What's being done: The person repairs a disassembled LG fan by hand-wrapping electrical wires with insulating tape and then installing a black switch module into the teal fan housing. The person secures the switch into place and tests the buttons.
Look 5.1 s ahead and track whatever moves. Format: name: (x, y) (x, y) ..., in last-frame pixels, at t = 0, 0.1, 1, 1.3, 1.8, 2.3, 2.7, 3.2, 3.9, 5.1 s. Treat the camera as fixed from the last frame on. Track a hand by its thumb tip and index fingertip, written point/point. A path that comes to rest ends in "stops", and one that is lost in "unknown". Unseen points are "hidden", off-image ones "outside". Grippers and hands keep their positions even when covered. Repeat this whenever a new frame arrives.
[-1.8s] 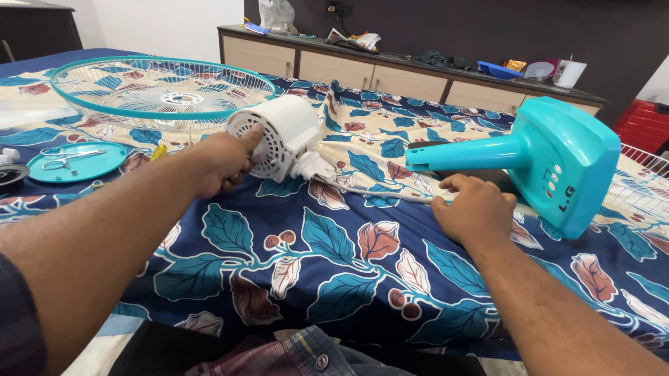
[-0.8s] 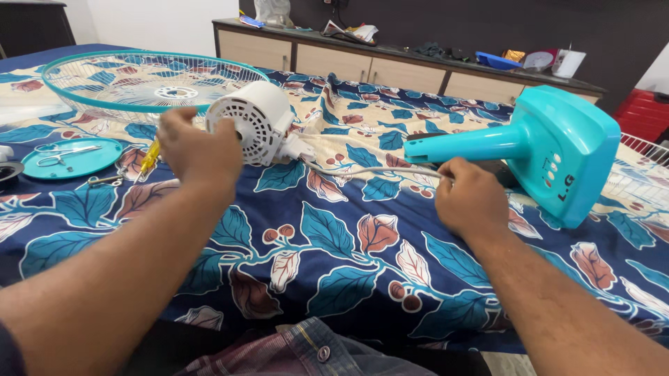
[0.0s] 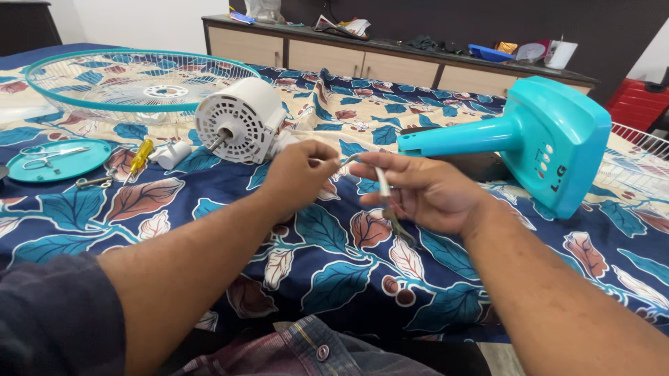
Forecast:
white motor cable: (378, 175) (351, 163) (329, 164) (327, 165) (334, 161) (326, 163) (329, 162) (328, 163) (348, 201) (348, 189)
short thin wire piece: (54, 156) (54, 156) (54, 156) (54, 156) (54, 156) (85, 117) (108, 87) (135, 51) (331, 157) (366, 175)
left hand: (342, 165)/(336, 161) (331, 153)/(331, 156) (331, 176)/(320, 188) (326, 174)/(324, 188) (314, 171)/(312, 164) (81, 131)/(76, 118) (78, 150)/(79, 143) (152, 50)/(156, 53) (329, 170)/(336, 156) (335, 156)/(334, 166)
right hand: (390, 172)/(363, 161) (369, 157)/(354, 149) (334, 181)/(333, 177) (334, 174)/(338, 173) (335, 183)/(342, 177) (329, 200)/(338, 183) (329, 199)/(341, 186) (331, 217)/(336, 188) (352, 160)/(350, 176) (377, 173)/(388, 183)

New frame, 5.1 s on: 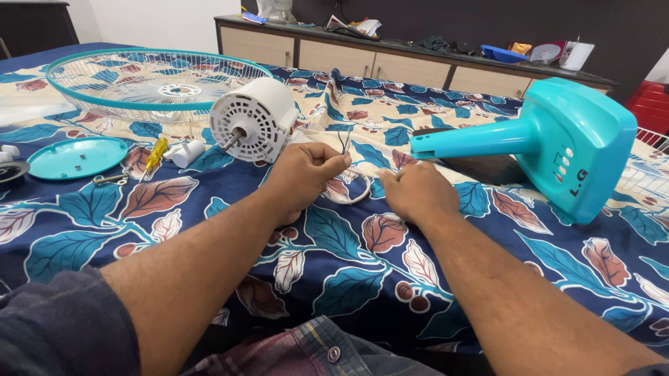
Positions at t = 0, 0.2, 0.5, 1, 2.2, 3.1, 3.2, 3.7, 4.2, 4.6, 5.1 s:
white motor cable: (361, 193) (361, 194) (363, 195) (366, 188) (365, 175) (350, 181) (350, 182) (361, 194) (364, 194) (359, 196) (356, 202)
left hand: (349, 160)/(347, 170) (348, 161)/(345, 167) (351, 167)/(343, 178) (341, 158)/(349, 166) (341, 155)/(349, 174) (338, 152)/(341, 169) (339, 153)/(339, 170) (340, 158)/(340, 168) (341, 164)/(336, 172) (341, 166)/(341, 175) (350, 175)/(344, 186)
right hand: (390, 177)/(400, 187) (399, 185)/(396, 172) (400, 196)/(395, 191) (409, 197)/(401, 192) (381, 176)/(390, 173) (356, 164)/(363, 154) (359, 168)/(367, 157) (387, 187)/(412, 153) (381, 182)/(383, 185) (366, 174)/(370, 159) (360, 167)/(365, 169)

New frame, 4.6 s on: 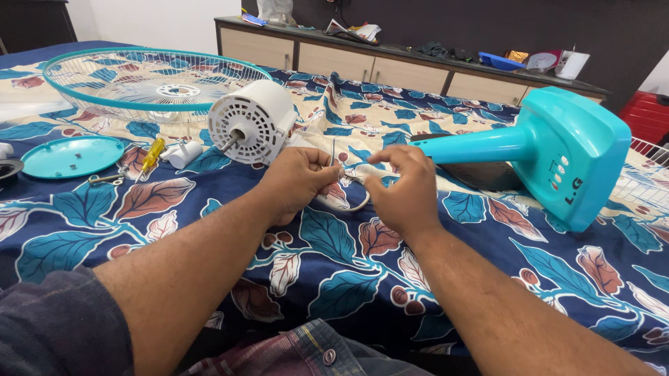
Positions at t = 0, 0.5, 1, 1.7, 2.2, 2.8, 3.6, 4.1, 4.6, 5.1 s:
left hand: (342, 168)/(341, 177) (350, 177)/(344, 188) (347, 173)/(338, 189) (351, 178)/(335, 194) (351, 175)/(337, 192) (343, 168)/(341, 181) (344, 166)/(337, 183) (351, 173)/(340, 188) (351, 178)/(337, 193) (347, 173)/(340, 190)
right hand: (366, 177)/(370, 162) (360, 169)/(365, 171) (357, 177)/(363, 156) (374, 156)/(373, 182) (355, 172)/(358, 177) (376, 157)/(376, 163) (374, 155)/(378, 187) (355, 171)/(360, 176) (377, 152)/(370, 188) (351, 181)/(353, 177)

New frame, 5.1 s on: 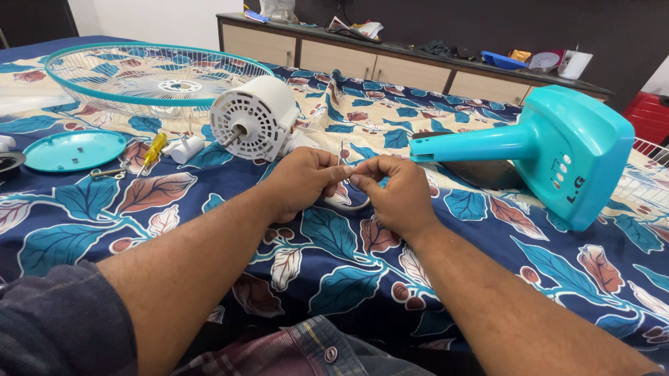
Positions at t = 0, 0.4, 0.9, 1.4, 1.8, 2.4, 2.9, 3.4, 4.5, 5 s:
white motor cable: (354, 205) (353, 208) (366, 196) (355, 207) (366, 197) stops
right hand: (354, 178)/(356, 173) (358, 165)/(362, 175) (383, 146)/(368, 157) (359, 166)/(365, 178) (405, 142)/(377, 173) (406, 141)/(387, 181) (378, 193)/(407, 197) (391, 208)/(401, 199) (392, 212)/(411, 211) (394, 220)/(399, 207)

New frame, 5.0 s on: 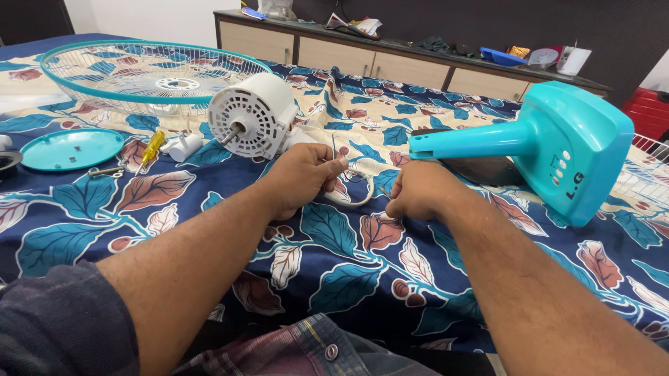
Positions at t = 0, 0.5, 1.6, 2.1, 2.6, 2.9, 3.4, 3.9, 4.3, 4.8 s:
white motor cable: (365, 192) (365, 192) (367, 193) (364, 194) (364, 192) (363, 191) (364, 192) (346, 185) stops
short thin wire piece: hidden hidden (379, 196) (371, 193) (393, 179) (390, 190) (388, 180) (366, 182) stops
right hand: (394, 218)/(398, 205) (397, 214)/(399, 189) (390, 211)/(390, 196) (391, 213)/(382, 192) (395, 181)/(385, 184) (395, 203)/(379, 193) (384, 182)/(382, 188) (361, 183)/(361, 199) (358, 184)/(358, 198) (356, 187)/(357, 197)

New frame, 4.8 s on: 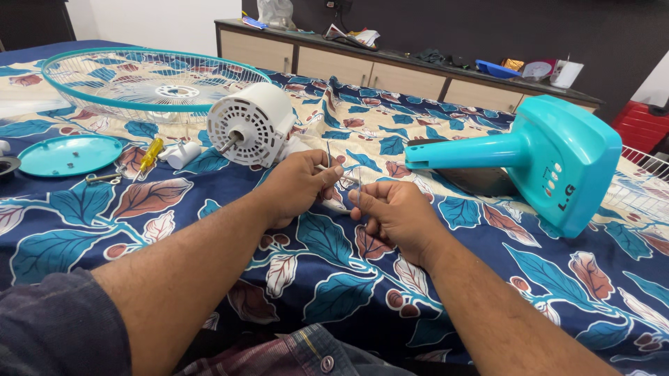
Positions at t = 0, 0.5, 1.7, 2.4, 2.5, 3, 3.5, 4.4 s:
white motor cable: (343, 193) (350, 192) (343, 193) (337, 208) (337, 208) (337, 211) (341, 211) (353, 205)
short thin wire piece: (361, 192) (373, 189) (360, 187) (369, 183) (367, 184) (362, 186) (364, 188) (380, 183)
left hand: (342, 169)/(341, 178) (341, 167)/(339, 179) (343, 168)/(341, 179) (338, 167)/(331, 170) (337, 169)/(336, 165) (341, 173)/(343, 172) stops
right hand: (353, 196)/(354, 206) (367, 186)/(364, 192) (351, 198)/(354, 204) (352, 195)/(362, 204) (350, 199)/(363, 206) (349, 202)/(361, 211) (353, 195)/(366, 210) (369, 182)/(371, 194)

